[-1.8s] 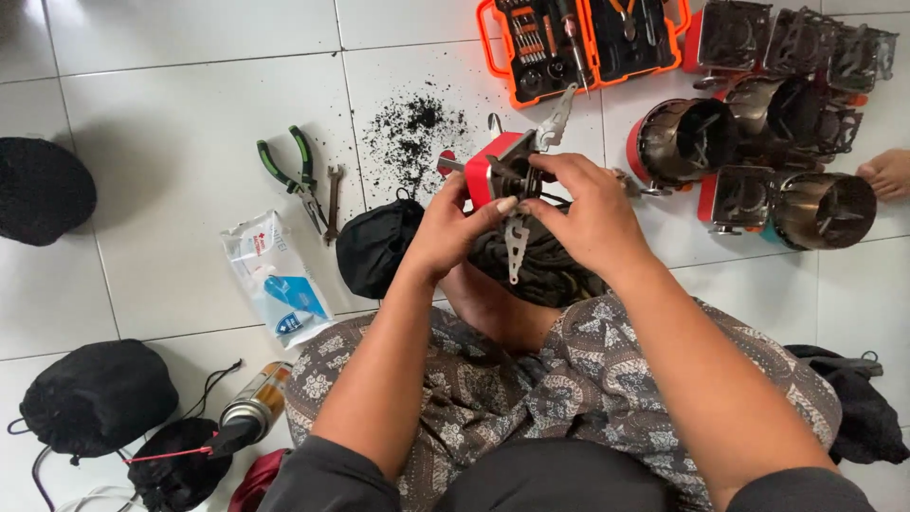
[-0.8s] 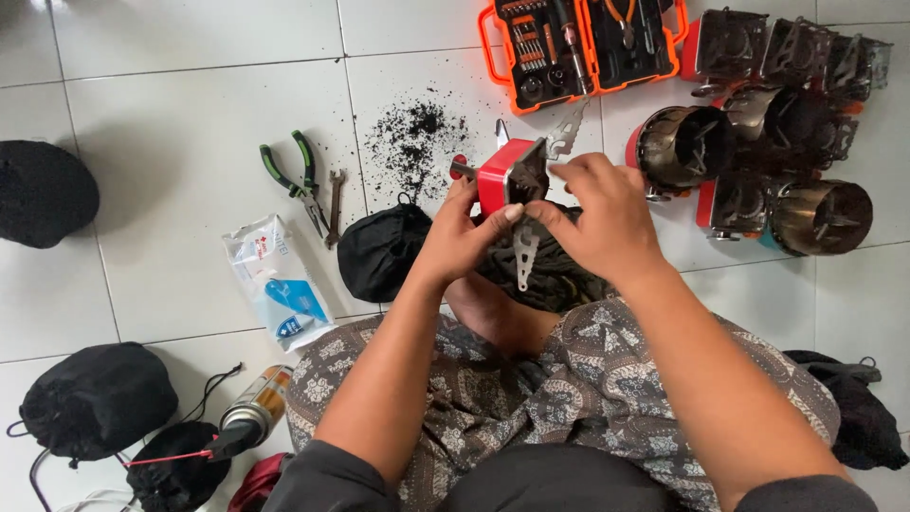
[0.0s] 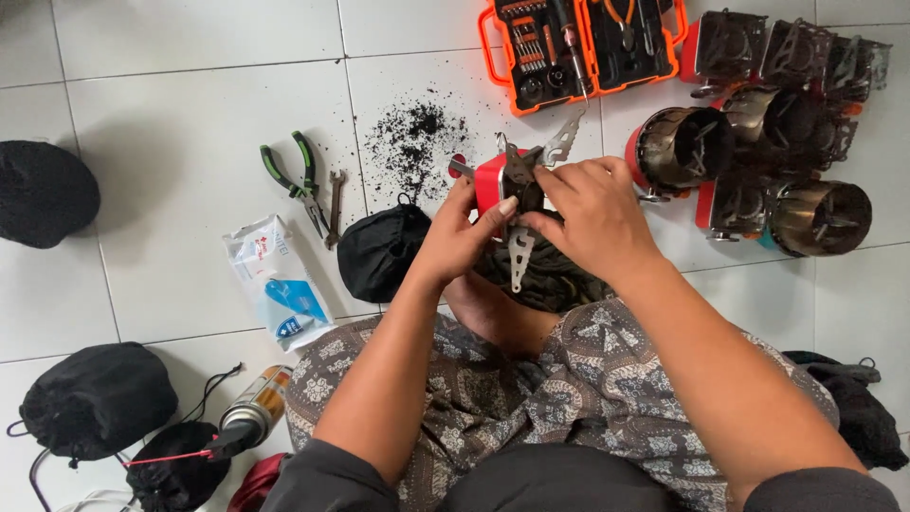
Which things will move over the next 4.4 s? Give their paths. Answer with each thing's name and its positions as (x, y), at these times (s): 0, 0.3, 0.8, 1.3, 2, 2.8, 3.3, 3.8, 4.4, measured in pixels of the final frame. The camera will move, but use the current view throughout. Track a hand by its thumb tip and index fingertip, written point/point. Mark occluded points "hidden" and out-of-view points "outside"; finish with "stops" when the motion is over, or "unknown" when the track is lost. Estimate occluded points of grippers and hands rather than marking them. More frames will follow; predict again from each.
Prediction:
red portable camping stove: (509, 182) (508, 182) (506, 184) (510, 183) (514, 193) (522, 197) (517, 192) (514, 192) (522, 199)
left hand: (514, 202)/(505, 181) (509, 200)/(505, 186) (506, 192)/(498, 187) (505, 191)/(500, 189) (507, 197)/(504, 209) (520, 203)/(507, 213) (513, 193)/(505, 212) (506, 196)/(502, 208) (516, 203)/(507, 214)
right hand: (525, 218)/(535, 171) (524, 226)/(532, 175) (533, 248)/(540, 165) (527, 217)/(546, 185) (516, 226)/(537, 176) (525, 231)/(544, 179) (523, 231)/(539, 178) (530, 220)/(528, 174) (532, 232)/(542, 183)

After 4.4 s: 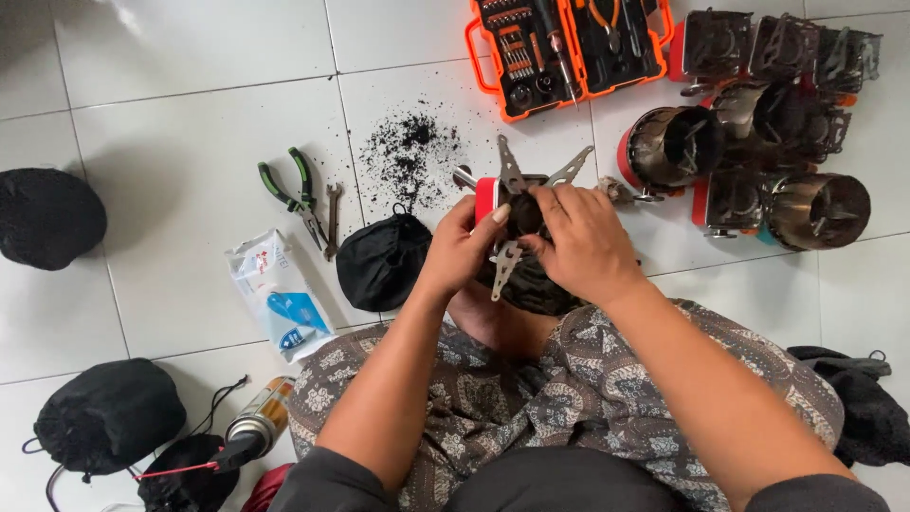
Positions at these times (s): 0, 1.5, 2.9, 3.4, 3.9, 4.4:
red portable camping stove: (512, 205) (515, 208) (534, 216) (515, 202) (508, 198) (504, 198)
left hand: (506, 209)/(498, 220) (508, 215)/(502, 223) (519, 245)/(519, 205) (492, 200)/(500, 195) (486, 192)/(493, 188) (483, 195)/(488, 189)
right hand: (523, 237)/(530, 188) (526, 237)/(534, 193) (572, 200)/(547, 194) (551, 220)/(550, 205) (543, 212)/(545, 205) (539, 209)/(540, 206)

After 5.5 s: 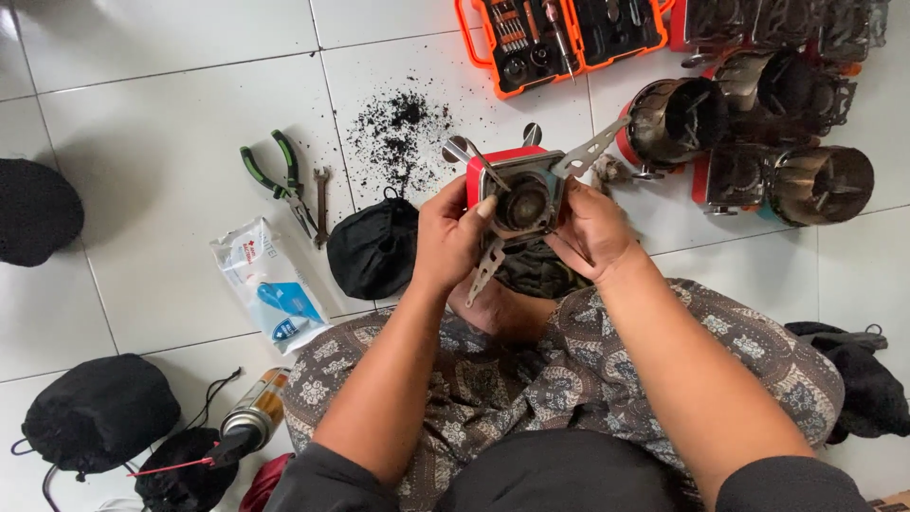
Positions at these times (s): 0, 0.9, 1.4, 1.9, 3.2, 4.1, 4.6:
red portable camping stove: (516, 193) (522, 198) (519, 193) (497, 177) (497, 177) (596, 280) (562, 302)
left hand: (492, 199)/(494, 182) (499, 205)/(500, 185) (495, 198)/(498, 184) (479, 183)/(474, 171) (480, 184)/(477, 175) (559, 276)/(559, 272) (520, 311)/(516, 278)
right hand: (561, 176)/(528, 174) (567, 170)/(523, 166) (575, 163)/(533, 151) (547, 194)/(544, 195) (544, 197)/(556, 163) (570, 340)/(576, 270) (613, 334)/(616, 280)

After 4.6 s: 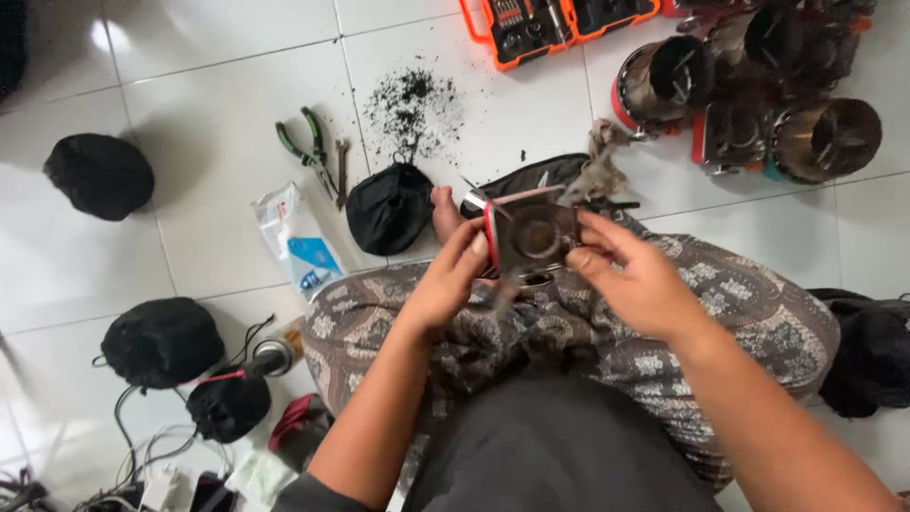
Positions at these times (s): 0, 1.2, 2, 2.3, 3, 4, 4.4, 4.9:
red portable camping stove: (532, 233) (526, 260) (537, 275) (526, 280) (564, 285) (567, 302) (600, 279) (598, 287)
left hand: (488, 235)/(495, 218) (500, 274)/(495, 252) (532, 298)/(518, 265) (500, 295)/(497, 262) (549, 328)/(514, 264) (510, 278)/(509, 247) (443, 234)/(445, 191) (540, 293)/(500, 226)
right hand: (575, 258)/(584, 216) (574, 269)/(591, 298) (567, 259)/(585, 284) (589, 239)/(596, 220) (567, 302)/(588, 235) (580, 324)/(580, 228) (660, 267)/(589, 209) (668, 273)/(572, 223)

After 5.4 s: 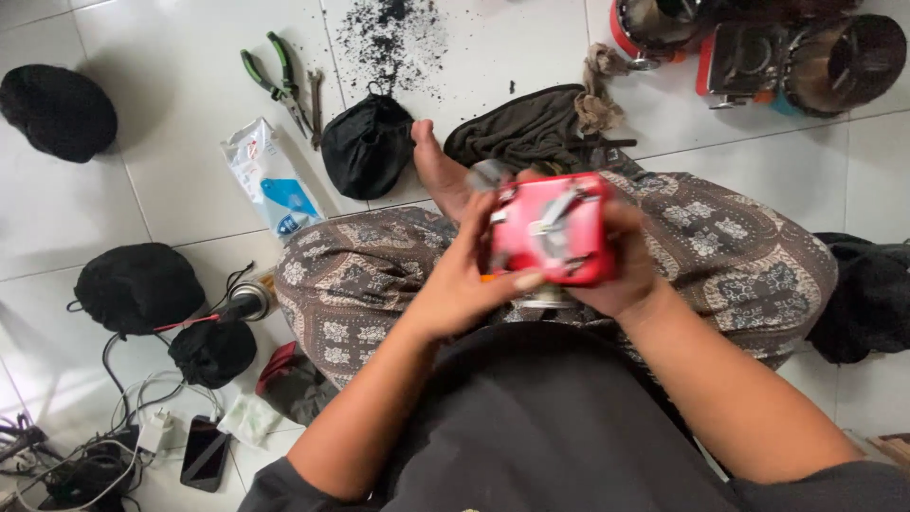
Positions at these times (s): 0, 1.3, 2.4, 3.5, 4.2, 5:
red portable camping stove: (552, 230) (464, 194) (470, 202) stops
small beige rag: (596, 108) (491, 208) (514, 189) (495, 216) (495, 204) (519, 173)
left hand: (538, 279)/(512, 194) (480, 224)/(440, 171) (483, 234)/(448, 174) stops
right hand: (597, 209)/(540, 182) (496, 206)/(479, 190) (507, 180)/(506, 172) (489, 210)/(494, 204) (494, 198)/(501, 192) (514, 169)/(515, 162)

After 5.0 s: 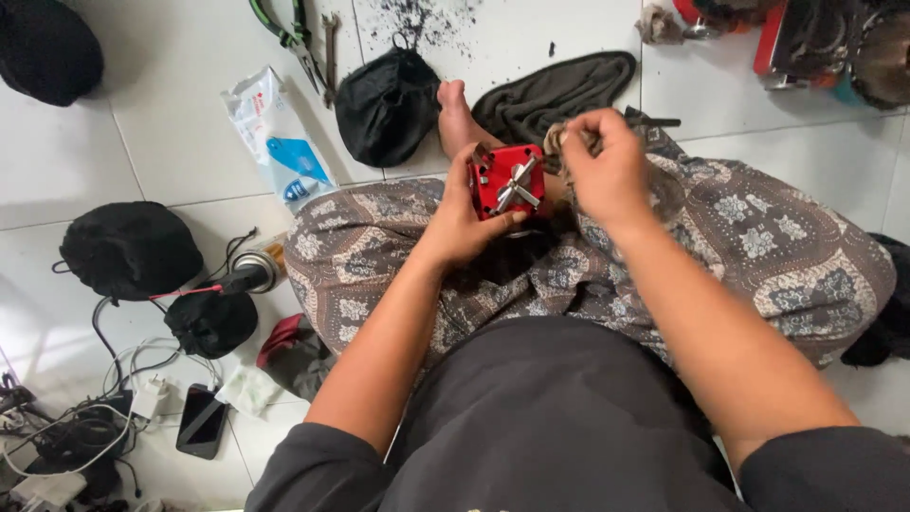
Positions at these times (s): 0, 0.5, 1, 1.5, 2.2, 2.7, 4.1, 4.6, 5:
small beige rag: (557, 146) (513, 196) (510, 176) (498, 172) (532, 171) (550, 201) (551, 196) (533, 200) (511, 202)
left hand: (526, 212)/(486, 143) (522, 217)/(499, 136) (528, 215)/(500, 134) (523, 217)/(501, 138) (530, 218)/(504, 137) (535, 212)/(504, 133) (533, 216)/(503, 138) stops
right hand: (560, 143)/(561, 134) (517, 190)/(513, 180) (510, 184)/(510, 167) (503, 181)/(502, 179) (532, 174)/(531, 161) (534, 194)/(537, 183) (540, 175)/(540, 178) (535, 202)/(527, 188) (517, 225)/(504, 212)

